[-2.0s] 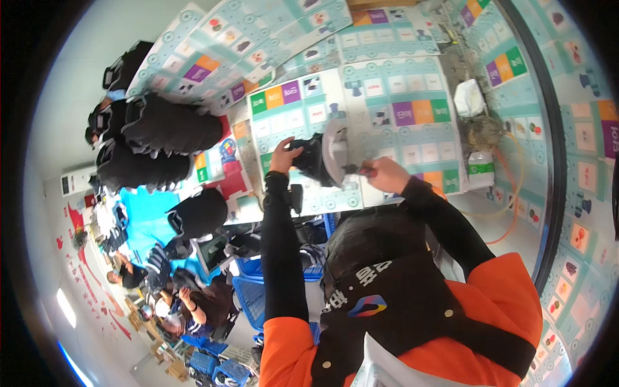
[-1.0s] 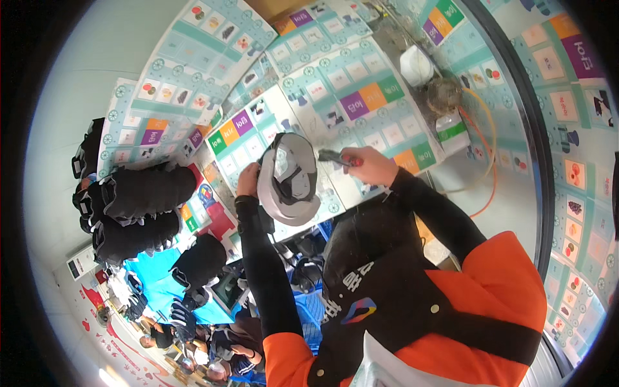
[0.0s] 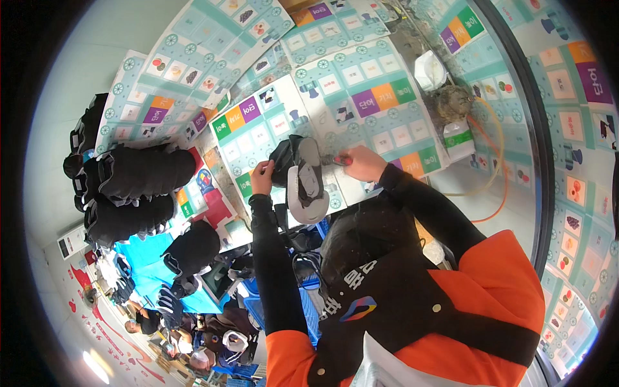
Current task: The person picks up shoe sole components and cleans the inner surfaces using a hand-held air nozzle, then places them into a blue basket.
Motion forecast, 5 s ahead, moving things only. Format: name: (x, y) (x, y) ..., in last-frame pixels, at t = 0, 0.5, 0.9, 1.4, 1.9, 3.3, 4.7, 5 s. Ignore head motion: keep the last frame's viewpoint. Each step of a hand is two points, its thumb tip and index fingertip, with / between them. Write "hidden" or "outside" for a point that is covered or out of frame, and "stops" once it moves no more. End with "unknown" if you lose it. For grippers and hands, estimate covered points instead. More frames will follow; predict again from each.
black shoe upper with grey lining: (298, 177) (302, 181) (304, 179) (303, 180) (306, 178) (282, 143) (279, 125) (281, 130)
red-handled cleaning tool: (336, 160) (332, 175) (339, 164) (342, 171) (375, 142) (340, 143) (343, 141) (344, 138)
left hand: (273, 161)/(272, 162) (274, 166)/(272, 166) (275, 166)/(272, 166) (273, 166)/(272, 167) (301, 187)/(303, 176) (300, 125)/(296, 120) (309, 127)/(302, 117) (307, 136)/(301, 127)
right hand: (348, 163)/(342, 158) (345, 178)/(342, 175) (348, 176)/(345, 173) (351, 177)/(346, 173) (380, 159)/(375, 151) (350, 152)/(348, 148) (353, 146)/(352, 144) (353, 147)/(351, 145)

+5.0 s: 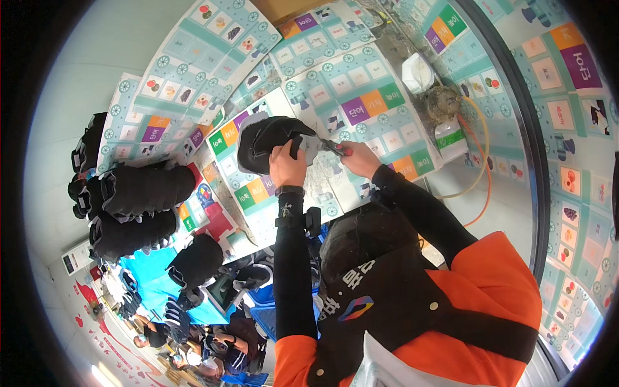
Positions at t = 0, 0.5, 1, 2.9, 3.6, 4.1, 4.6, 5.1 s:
black shoe upper with grey lining: (273, 143) (276, 160) (277, 159) (285, 166) (279, 155) (278, 152) stops
red-handled cleaning tool: (335, 147) (331, 156) (331, 163) (365, 133) (351, 159) (351, 153) (360, 152) (356, 150)
left hand: (299, 148)/(292, 140) (298, 177)/(290, 173) (295, 177)/(289, 175) (253, 174)/(257, 173) (251, 163)/(254, 163) (242, 163)/(244, 160) (235, 161)/(237, 155) (243, 150)/(240, 144)
right hand: (345, 155)/(342, 153) (343, 164)/(342, 162) (341, 172)/(339, 168) (370, 148)/(367, 142) (363, 168)/(359, 161) (364, 160)/(357, 151) (375, 159)/(368, 153) (371, 157)/(362, 150)

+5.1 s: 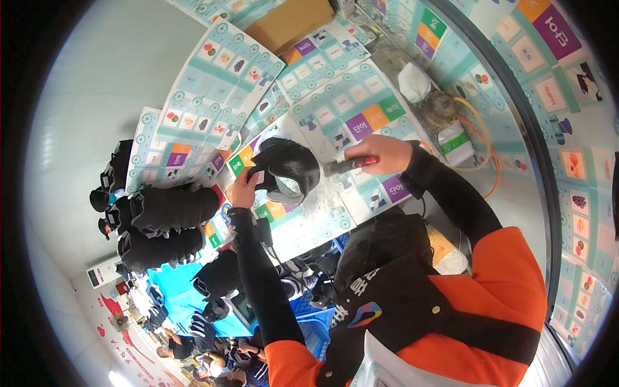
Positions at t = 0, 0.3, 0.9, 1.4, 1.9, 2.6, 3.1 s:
black shoe upper with grey lining: (286, 170) (290, 171) (291, 175) (279, 191) (205, 304) (217, 293) (217, 293)
red-handled cleaning tool: (350, 164) (343, 168) (355, 148) (346, 177) (360, 144) hidden hidden
black shoe upper with grey lining: hidden hidden hidden hidden hidden (175, 299) (266, 255)
left hand: (256, 173)/(253, 168) (261, 173)/(259, 168) (261, 177)/(259, 173) (255, 212)/(252, 210) (217, 324)/(212, 324) (186, 311)/(182, 310) (238, 256)/(226, 254)
right hand: (364, 169)/(356, 164) (357, 169)/(349, 163) (370, 155)/(357, 148) (358, 182)/(351, 176) (364, 142)/(355, 129) (314, 202)/(305, 195) (261, 230)/(249, 222)

